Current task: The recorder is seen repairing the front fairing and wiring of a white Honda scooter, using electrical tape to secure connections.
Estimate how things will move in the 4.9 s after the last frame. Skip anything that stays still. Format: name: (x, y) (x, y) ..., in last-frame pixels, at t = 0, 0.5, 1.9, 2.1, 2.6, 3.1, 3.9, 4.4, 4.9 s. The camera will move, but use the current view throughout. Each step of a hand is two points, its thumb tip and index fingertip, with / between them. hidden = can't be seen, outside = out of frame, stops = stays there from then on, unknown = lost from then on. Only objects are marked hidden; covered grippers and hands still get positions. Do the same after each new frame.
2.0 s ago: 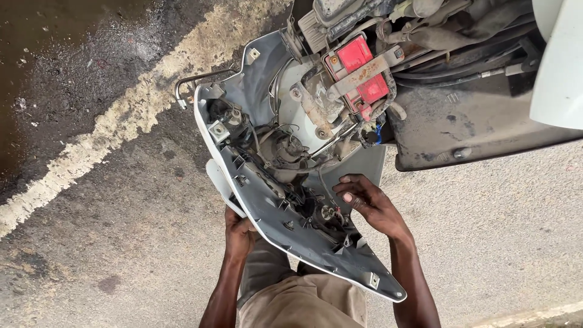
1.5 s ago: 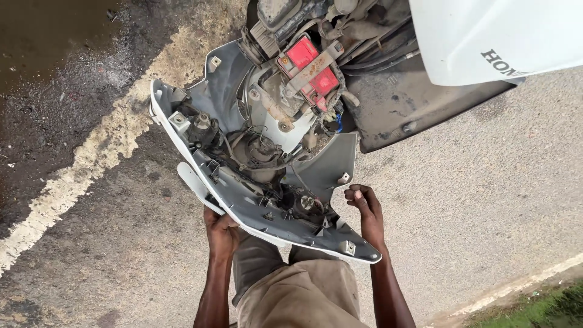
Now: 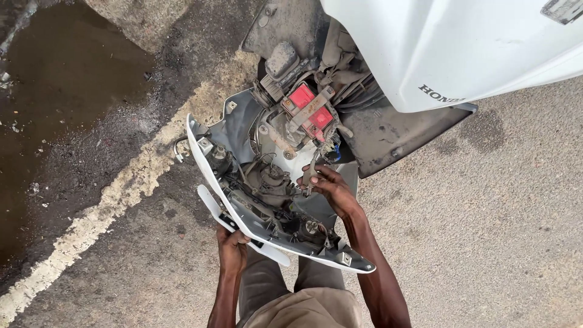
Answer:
white scooter front fairing: (264, 196) (269, 200) (258, 197) (263, 208) (265, 207) (267, 206) (266, 204) (265, 204) (260, 201)
left hand: (243, 233)/(238, 217) (247, 239)/(239, 215) (243, 238)/(237, 212) (241, 245)/(237, 224) (245, 247)/(239, 226) (247, 247)/(243, 224) (246, 245)/(241, 224) (247, 247)/(240, 224) (242, 244)/(236, 226)
right hand: (312, 179)/(305, 169) (294, 184)/(300, 164) (253, 182)/(271, 156) (272, 169)/(275, 162) (276, 161)/(271, 164) (269, 160)/(271, 164) (267, 153)/(272, 148) (270, 158)/(267, 152) (363, 198)/(356, 201)

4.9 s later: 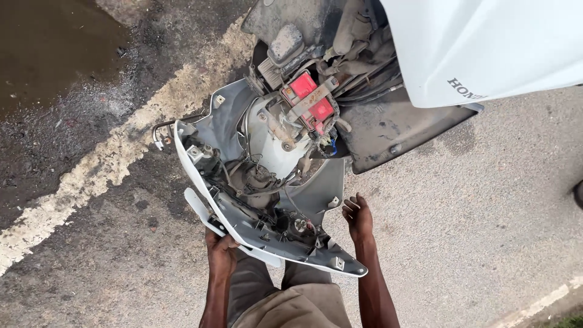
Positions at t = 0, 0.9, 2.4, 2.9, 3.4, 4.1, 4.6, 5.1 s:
white scooter front fairing: (255, 193) (245, 191) (281, 119) (282, 121) (280, 125) (275, 127) (280, 121) (315, 124)
left hand: (235, 238)/(229, 218) (231, 227)/(225, 204) (295, 113)/(284, 98) (309, 115)/(299, 99) (311, 116)/(299, 97) (311, 106)/(308, 108) (312, 98)/(303, 97) (336, 101)/(313, 93)
right hand: (358, 194)/(349, 197) (340, 194)/(329, 187) (340, 163)/(328, 154) (344, 167)/(329, 152) (337, 165)/(321, 146) (337, 164)/(325, 146) (342, 162)/(327, 150) (405, 165)/(407, 163)

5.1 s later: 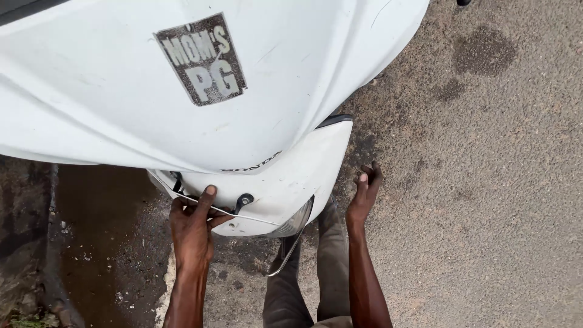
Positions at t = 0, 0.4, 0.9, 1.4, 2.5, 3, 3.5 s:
white scooter front fairing: (248, 190) (230, 175) (249, 157) (251, 147) (234, 148) (234, 155) (234, 155)
left hand: (209, 193)/(201, 188) (199, 193)/(192, 188) (183, 222)/(184, 214) (202, 229)/(183, 213) (200, 229)/(189, 218) (255, 314)/(248, 313) outside
right hand: (355, 177)/(369, 165) (276, 165)/(326, 96) (301, 153)/(355, 88) (316, 147)/(374, 84) (289, 155)/(340, 88) (356, 132)/(376, 114) (448, 241)/(452, 239)

